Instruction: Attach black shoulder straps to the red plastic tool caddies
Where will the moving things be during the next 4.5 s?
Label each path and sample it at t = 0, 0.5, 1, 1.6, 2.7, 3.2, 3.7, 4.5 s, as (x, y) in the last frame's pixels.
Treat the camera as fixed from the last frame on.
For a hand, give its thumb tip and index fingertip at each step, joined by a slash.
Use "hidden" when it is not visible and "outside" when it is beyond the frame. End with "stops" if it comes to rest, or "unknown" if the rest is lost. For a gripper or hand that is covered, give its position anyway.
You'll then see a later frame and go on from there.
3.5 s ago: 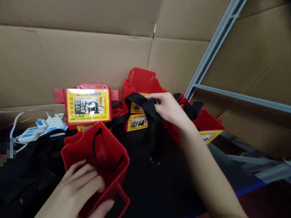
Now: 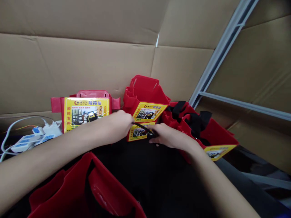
red plastic tool caddy: (86, 194) (94, 192) (118, 178) (120, 188) stops
black shoulder strap with metal rings: (145, 129) (137, 127) (134, 123) (112, 122) (112, 127) (110, 128) (111, 131) (116, 129)
left hand: (134, 127)/(136, 132) (111, 181)/(116, 172) (114, 146)/(106, 154) (114, 124)/(112, 115) (112, 128)/(114, 127) (110, 127)/(110, 130) (109, 129)/(108, 135) (109, 124)/(114, 120)
right hand: (150, 140)/(142, 134) (141, 124)/(131, 116) (139, 118)/(127, 113) (122, 127)/(116, 112) (121, 118)/(122, 120) (120, 119)/(118, 121) (115, 124)/(112, 124) (117, 121)/(111, 119)

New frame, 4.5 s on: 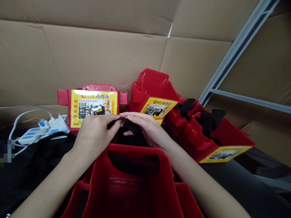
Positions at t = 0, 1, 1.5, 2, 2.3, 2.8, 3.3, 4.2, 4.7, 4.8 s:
black shoulder strap with metal rings: (125, 125) (124, 123) (129, 119) (127, 122) (121, 115) (120, 114) (121, 114) (124, 112) (110, 103) (110, 101)
left hand: (118, 119)/(122, 115) (117, 121)/(117, 123) (126, 126)/(120, 124) (122, 129)/(118, 128) (114, 120)/(110, 121) (116, 120)/(111, 121) (118, 122)/(113, 123) (123, 113)/(114, 117) (106, 101)/(101, 108) (106, 102)/(100, 108)
right hand: (126, 116)/(120, 114) (125, 120)/(124, 118) (137, 108)/(136, 106) (197, 77)/(201, 78) (195, 80)/(202, 77) (125, 126)/(123, 120) (128, 121)/(126, 120) (130, 121)/(128, 111) (178, 91)/(179, 91) (196, 82)/(202, 79)

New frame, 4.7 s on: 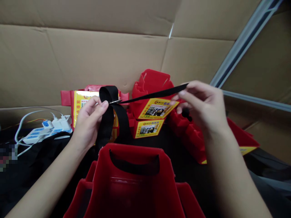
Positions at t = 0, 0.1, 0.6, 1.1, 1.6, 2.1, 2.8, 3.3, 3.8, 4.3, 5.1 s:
black shoulder strap with metal rings: (111, 104) (111, 102) (128, 116) (130, 118) (133, 122) (138, 124) (135, 126) (132, 126) (132, 123) stops
left hand: (108, 102)/(103, 109) (108, 102)/(102, 109) (126, 123)/(119, 123) (119, 124)/(112, 124) (122, 128)/(122, 127) (125, 128)/(128, 122) (130, 132)/(133, 110) (128, 131)/(130, 114) (128, 131)/(128, 112) (128, 132)/(131, 114) (126, 132)/(134, 116)
right hand: (179, 92)/(180, 91) (198, 83)/(203, 79) (166, 88)/(144, 97) (141, 119)/(139, 119) (144, 114)/(137, 114) (138, 119)/(139, 122) (134, 124)/(135, 120) (138, 129)/(132, 132) (140, 118)/(145, 125) (141, 119)/(145, 125) (128, 123)/(132, 128)

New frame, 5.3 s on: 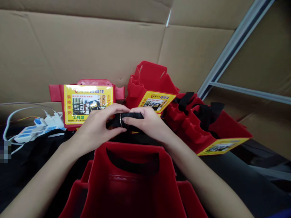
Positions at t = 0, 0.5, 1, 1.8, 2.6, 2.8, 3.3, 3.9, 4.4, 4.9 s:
black shoulder strap with metal rings: (125, 118) (125, 117) (127, 113) (128, 114) (128, 113) (130, 112) (124, 112) (128, 109) (129, 121) (125, 117)
left hand: (123, 127)/(129, 110) (124, 124)/(128, 106) (126, 122)/(122, 110) (98, 126)/(90, 128) (122, 124)/(131, 102) (120, 120)/(130, 109) (106, 113)/(104, 116) (106, 113)/(114, 111) (116, 120)/(128, 110) (114, 119)/(121, 116)
right hand: (122, 118)/(128, 123) (121, 118)/(127, 113) (122, 120)/(124, 103) (135, 119)/(134, 107) (129, 116)/(130, 106) (131, 113)/(131, 106) (127, 117)/(129, 109) (133, 115)/(135, 103) (124, 129)/(127, 112) (125, 125)/(129, 126)

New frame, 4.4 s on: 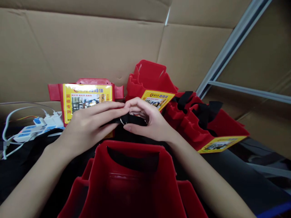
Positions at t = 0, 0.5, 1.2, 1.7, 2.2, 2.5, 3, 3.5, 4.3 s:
red plastic tool caddy: (131, 182) (131, 182) (131, 182) (131, 182) (131, 182) (131, 182) (131, 182) (131, 182) (123, 192)
black shoulder strap with metal rings: (128, 120) (124, 116) (124, 117) (121, 121) (138, 90) (145, 76) (172, 89) (151, 129) (131, 175)
left hand: (115, 118)/(128, 109) (113, 118)/(120, 115) (108, 121)/(113, 117) (115, 119)/(116, 123) (98, 103)/(98, 116) (86, 89)/(95, 80) (119, 117)/(120, 114) (114, 112)/(112, 115) (109, 165)/(114, 174)
right hand: (124, 127)/(126, 111) (124, 123)/(129, 125) (134, 117)/(137, 121) (133, 113)/(137, 119) (162, 78)/(143, 83) (172, 75)/(148, 70) (215, 60)/(204, 45) (165, 89)/(162, 102) outside

